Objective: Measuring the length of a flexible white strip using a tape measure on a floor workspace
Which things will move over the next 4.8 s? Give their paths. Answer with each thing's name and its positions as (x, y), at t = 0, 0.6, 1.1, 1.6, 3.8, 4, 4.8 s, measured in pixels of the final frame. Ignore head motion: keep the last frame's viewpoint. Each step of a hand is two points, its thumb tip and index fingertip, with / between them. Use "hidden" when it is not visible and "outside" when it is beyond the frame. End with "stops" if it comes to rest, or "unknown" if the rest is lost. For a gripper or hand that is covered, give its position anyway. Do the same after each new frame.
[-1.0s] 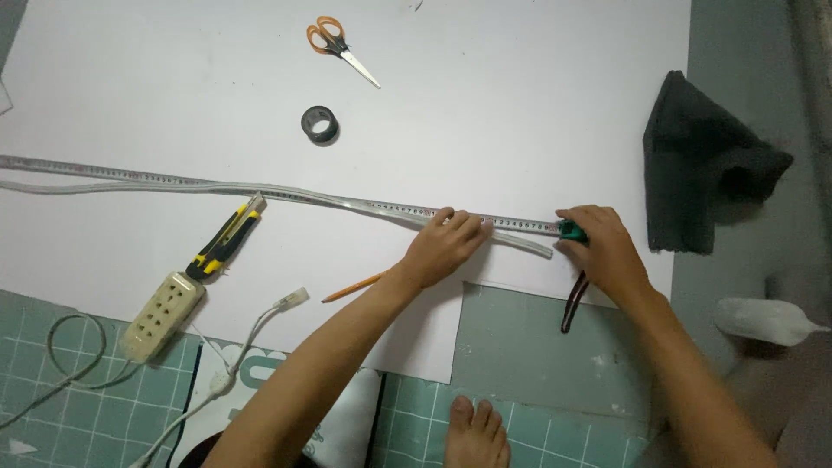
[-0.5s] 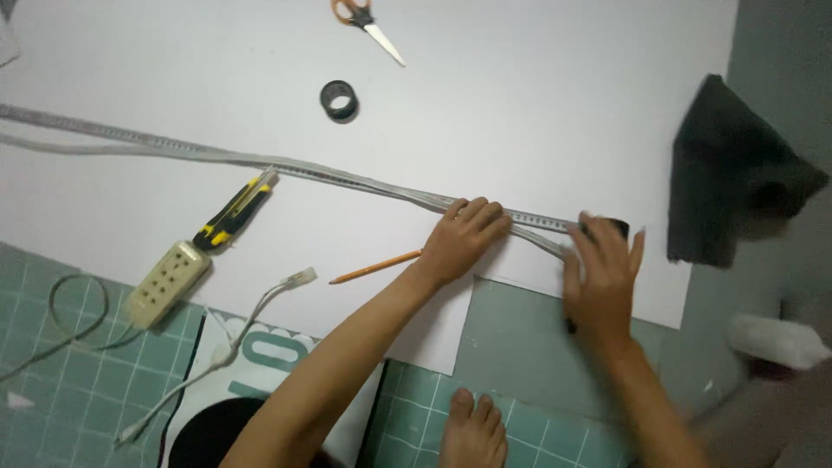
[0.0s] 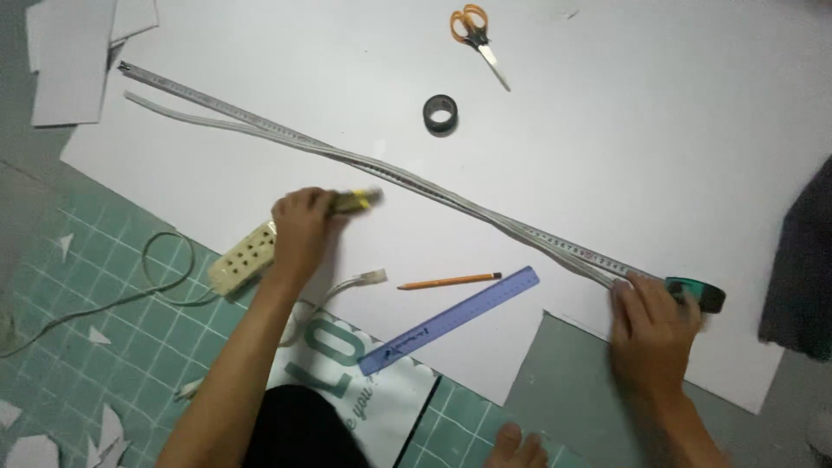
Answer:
flexible white strip: (377, 165) (365, 153) (370, 141) (369, 126) (359, 159) (354, 157) (342, 154)
yellow and black utility knife: (331, 204) (339, 226) stops
left hand: (343, 217)/(337, 195) (369, 171)/(362, 147) (397, 169)/(390, 148) (390, 154)/(401, 156) unknown
right hand: (616, 297)/(619, 284) (604, 299)/(603, 284) (627, 312)/(621, 276) (625, 317)/(618, 288) (643, 301)/(645, 279) (648, 306)/(645, 283) (638, 309)/(634, 285)

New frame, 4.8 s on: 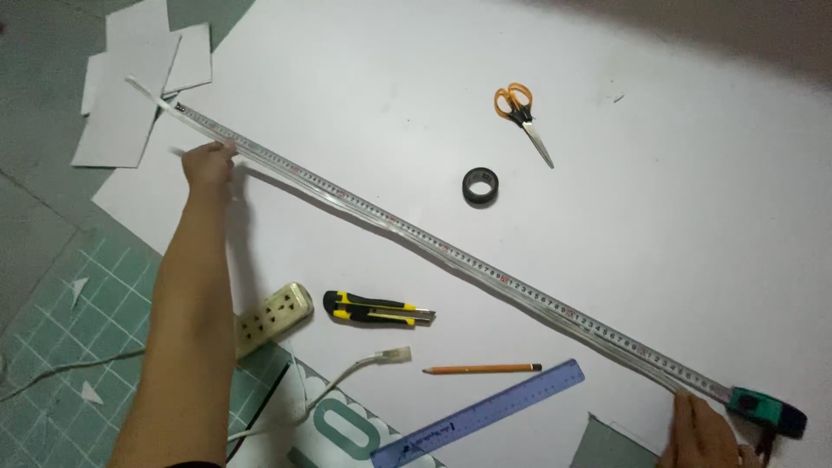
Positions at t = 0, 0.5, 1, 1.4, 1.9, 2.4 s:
flexible white strip: (390, 230) (388, 211) (404, 212) (395, 203) (404, 219) (399, 228)
left hand: (228, 141)/(227, 144) (239, 130)/(240, 133) (286, 141)/(302, 143) (299, 134)/(308, 137) (278, 134)/(290, 136) (245, 141)/(233, 140)
right hand: (685, 424)/(680, 397) (671, 431)/(676, 387) (666, 412)/(665, 371) (658, 411)/(658, 372) (658, 407)/(657, 368) (669, 405)/(663, 370)

